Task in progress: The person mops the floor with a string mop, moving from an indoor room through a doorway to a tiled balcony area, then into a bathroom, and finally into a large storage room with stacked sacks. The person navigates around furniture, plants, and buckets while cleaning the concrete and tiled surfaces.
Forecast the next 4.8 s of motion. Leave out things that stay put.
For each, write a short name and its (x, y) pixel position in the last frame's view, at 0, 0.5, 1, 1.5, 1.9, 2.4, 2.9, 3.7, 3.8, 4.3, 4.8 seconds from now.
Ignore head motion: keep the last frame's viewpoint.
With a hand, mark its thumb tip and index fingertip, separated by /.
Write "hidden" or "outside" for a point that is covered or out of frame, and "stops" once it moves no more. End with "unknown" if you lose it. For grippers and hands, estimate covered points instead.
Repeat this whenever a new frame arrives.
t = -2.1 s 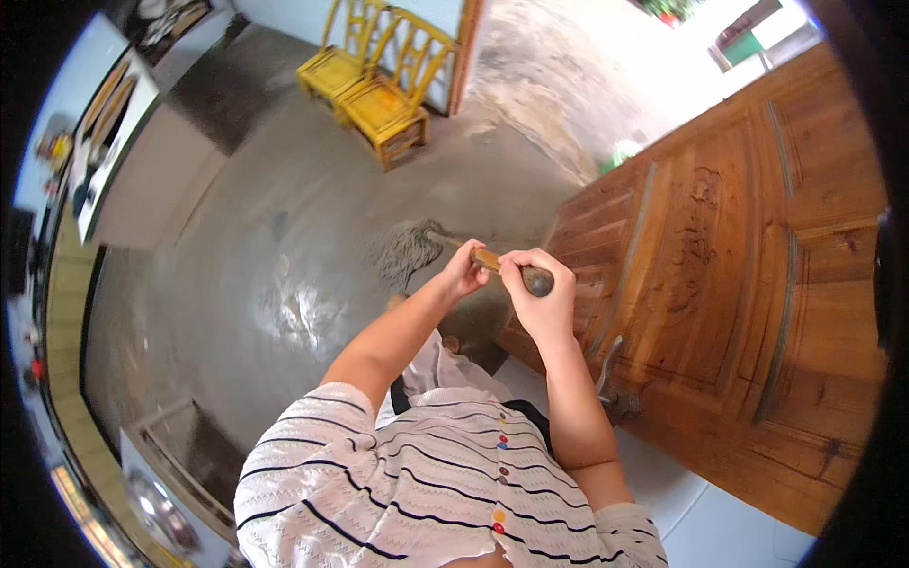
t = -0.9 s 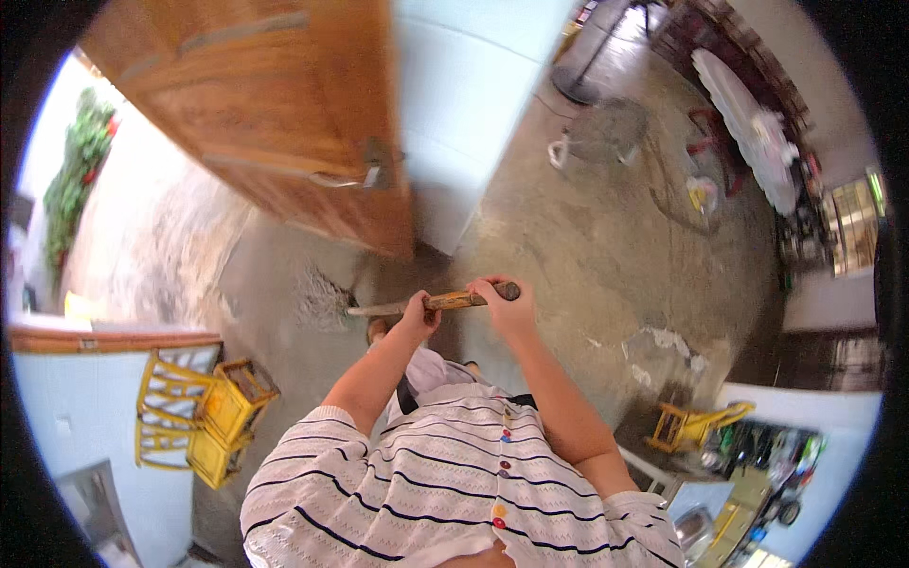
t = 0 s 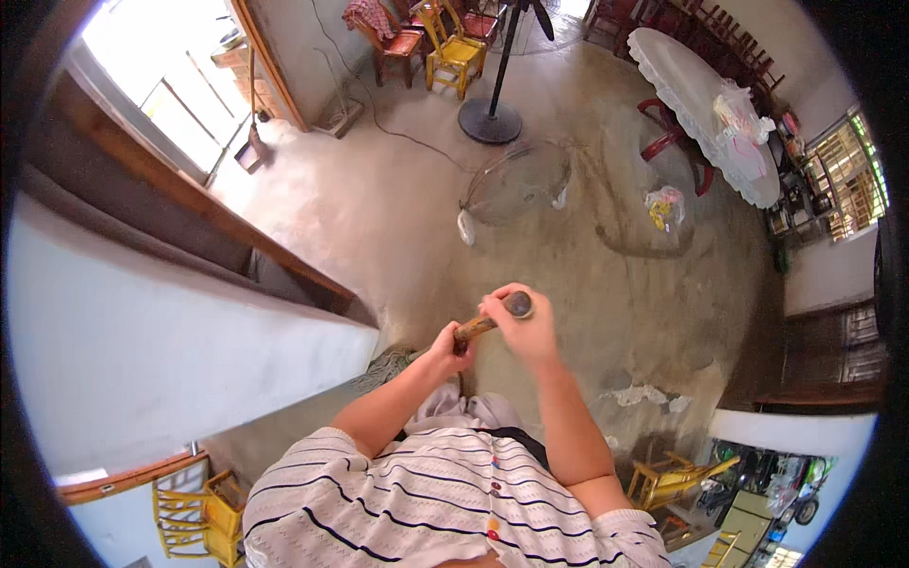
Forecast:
string mop with wooden handle: (466, 332) (448, 165) (471, 135) (459, 135) (459, 125) (432, 212) (444, 378) (446, 536) (426, 541) (308, 564) (177, 513)
round wire fan guard: (517, 183) (517, 183) (522, 202) (515, 204) (522, 206) (522, 206) (522, 206) hidden hidden hidden hidden
left hand: (460, 323)/(460, 330) (457, 184)/(461, 188) (463, 131)/(467, 133) (468, 130)/(472, 134) (468, 145)/(471, 150) (455, 189)/(459, 193) (433, 335)/(440, 336) (458, 515)/(455, 509) (438, 518)/(437, 515) (334, 549)/(332, 546) (198, 502)/(206, 499)
right hand: (491, 299)/(492, 304) (496, 118)/(496, 121) (525, 142)/(525, 140) (519, 145)/(521, 143) (545, 57)/(521, 77) (508, 99)/(510, 119) (433, 261)/(447, 276) (386, 566)/(397, 562) outside/(377, 567) outside (128, 509)/(137, 511)

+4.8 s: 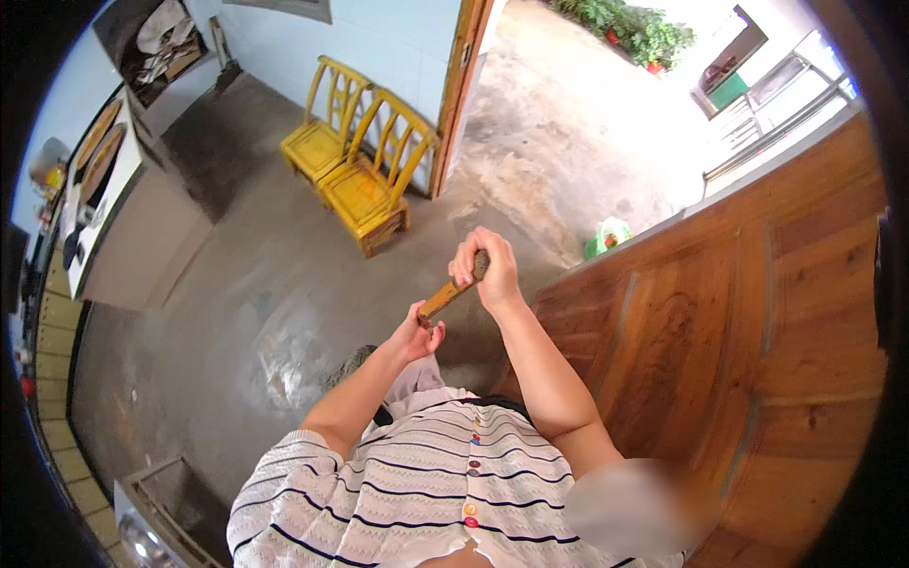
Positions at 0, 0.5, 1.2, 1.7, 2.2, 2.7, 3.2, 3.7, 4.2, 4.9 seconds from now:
string mop with wooden handle: (432, 307) (553, 178) (514, 98) (496, 69) (555, 74) (588, 88) (627, 83) (667, 129) (703, 172) (704, 217)
left hand: (423, 301)/(426, 322) (545, 186)/(552, 198) (389, 23)/(384, 16) (373, 17)/(367, 9) (478, 163)/(479, 166) (578, 111)/(580, 112) (609, 115)/(609, 113) (639, 138)/(638, 137) (680, 195)/(679, 193) (667, 227)/(665, 224)
right hand: (483, 228)/(476, 267) (599, 139)/(590, 160) (503, 97)/(509, 99) (486, 67)/(493, 70) (518, 63)/(523, 66) (613, 60)/(617, 63) (653, 63)/(653, 66) (699, 118)/(699, 121) (736, 178)/(736, 179) (721, 167)/(721, 164)

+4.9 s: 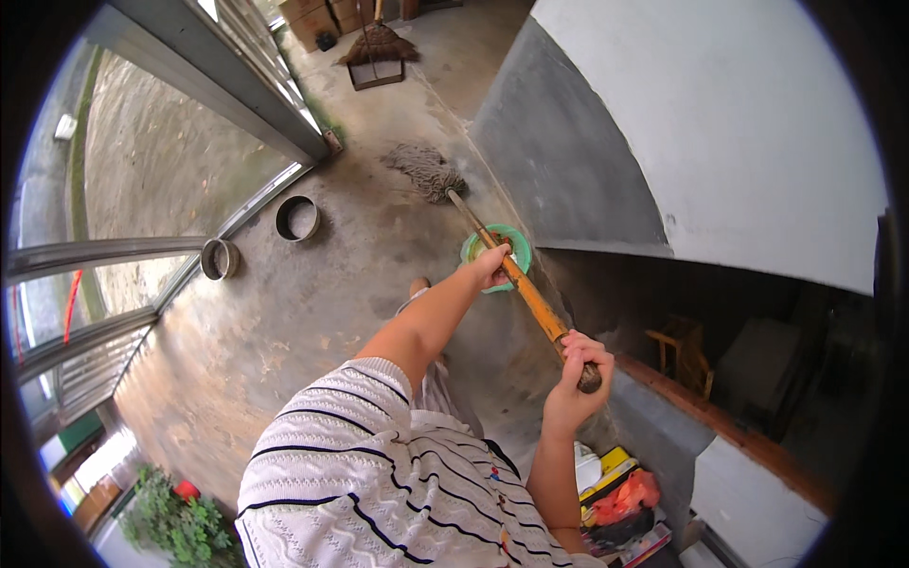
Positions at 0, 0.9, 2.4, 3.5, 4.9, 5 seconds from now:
string mop with wooden handle: (484, 236) (336, 415) (477, 527) (273, 500) outside outside
left hand: (510, 250)/(510, 257) (367, 382)/(370, 390) (480, 517)/(474, 520) (300, 479)/(303, 481) outside outside
right hand: (576, 348)/(579, 357) (419, 459)/(417, 459) outside (317, 556)/(316, 555) outside outside

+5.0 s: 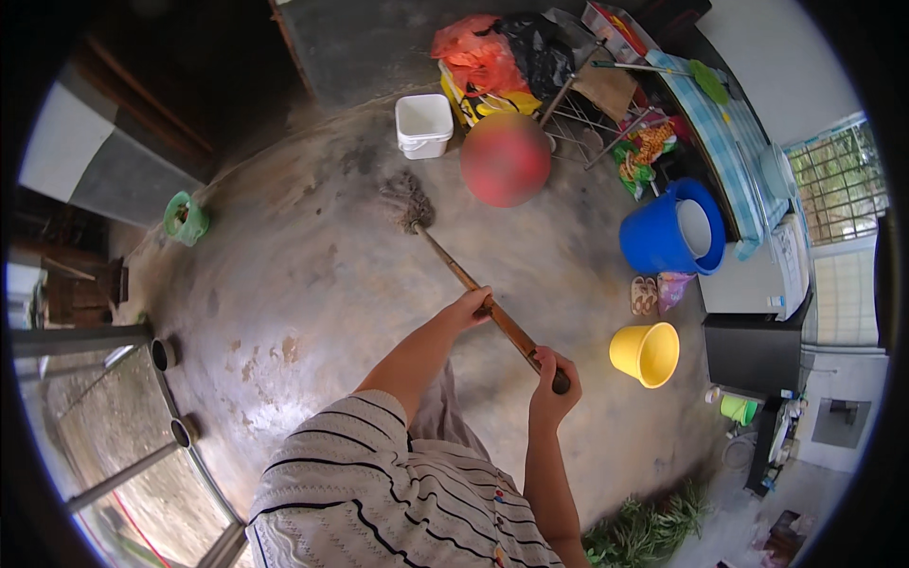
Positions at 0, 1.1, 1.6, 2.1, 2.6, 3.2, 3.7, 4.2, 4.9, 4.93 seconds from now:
string mop with wooden handle: (460, 273) (500, 381) (637, 312) (693, 276) (663, 341) (647, 491) (686, 476) (709, 447) (704, 393) (703, 391)
left hand: (494, 291)/(489, 297) (491, 366)/(487, 371) (619, 320)/(616, 325) (670, 293)/(665, 294) (632, 354)/(627, 355) (616, 494)/(613, 494) (657, 483)/(654, 482) (660, 426)/(651, 426) (622, 362)/(608, 352) (622, 360)/(609, 351)
right hand: (548, 355)/(543, 356) (592, 353)/(588, 360) (718, 331)/(716, 336) (727, 331)/(723, 332) (696, 417)/(691, 417) (659, 558)/(656, 558) (676, 532)/(675, 531) (687, 463)/(691, 463) (680, 436)/(684, 435) (680, 434)/(684, 433)

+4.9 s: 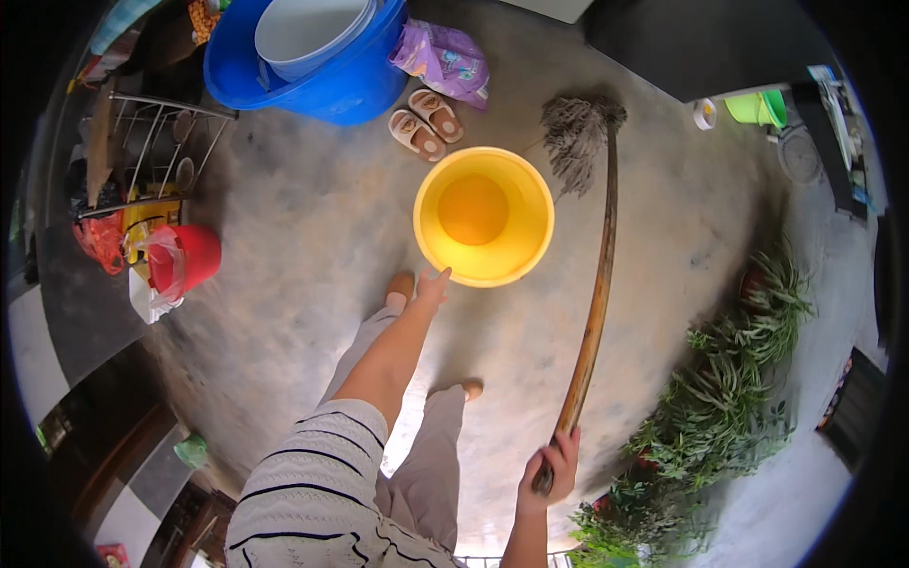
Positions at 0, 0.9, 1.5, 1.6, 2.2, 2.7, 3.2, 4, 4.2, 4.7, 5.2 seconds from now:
string mop with wooden handle: (606, 263) (530, 209) (653, 291) (689, 323) (703, 266) (759, 171) (813, 243) (838, 264) (830, 273) (808, 328) (742, 423)
yellow plastic bucket: (483, 216) (336, 176) (325, 170) stops
left hand: (450, 272)/(430, 270) (339, 233)/(345, 233) (619, 282)/(618, 302) (651, 311)/(644, 319) (669, 286)/(664, 291) (709, 183)/(707, 192) (771, 237)/(770, 251) (813, 269)/(813, 270) (805, 276)/(802, 277) (773, 327)/(772, 325) (703, 412)/(702, 408)
right hand: (543, 448)/(547, 449) (411, 385)/(411, 379) (570, 508)/(587, 512) (632, 537)/(645, 538) (732, 422)/(734, 420) (810, 284)/(810, 280) (843, 317)/(845, 315) (852, 317)/(854, 318) (842, 324)/(844, 325) (818, 388)/(819, 390) (781, 460)/(780, 463)

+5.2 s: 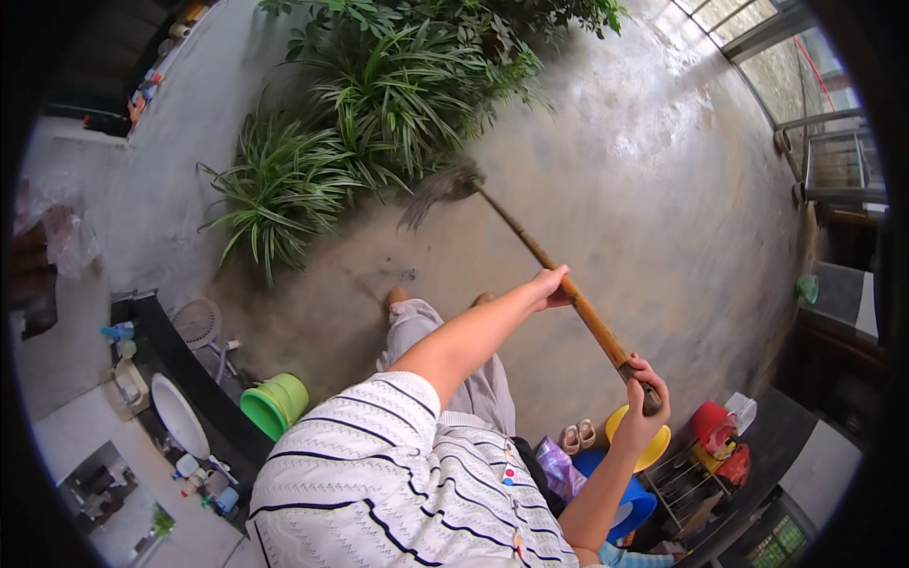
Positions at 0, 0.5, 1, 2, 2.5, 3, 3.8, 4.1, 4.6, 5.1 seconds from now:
string mop with wooden handle: (537, 251) (518, 299) (361, 355) (618, 328) (725, 192) (755, 208) (807, 252) (814, 281) (828, 287) (816, 266)
left hand: (567, 270)/(570, 281) (560, 304)/(556, 312) (394, 329)/(394, 335) (637, 307)/(634, 309) (715, 219)/(711, 226) (737, 234)/(735, 240) (788, 271)/(787, 273) (795, 307)/(793, 310) (810, 297)/(815, 293) (827, 250)/(828, 246)
right hand: (633, 379)/(636, 375) (619, 423)/(618, 419) (429, 397)/(426, 392) (711, 361)/(713, 355) (778, 260)/(779, 257) (806, 267)/(806, 265) (834, 301)/(835, 300) (836, 321)/(836, 321) (837, 281)/(838, 290) (794, 253)/(799, 249)

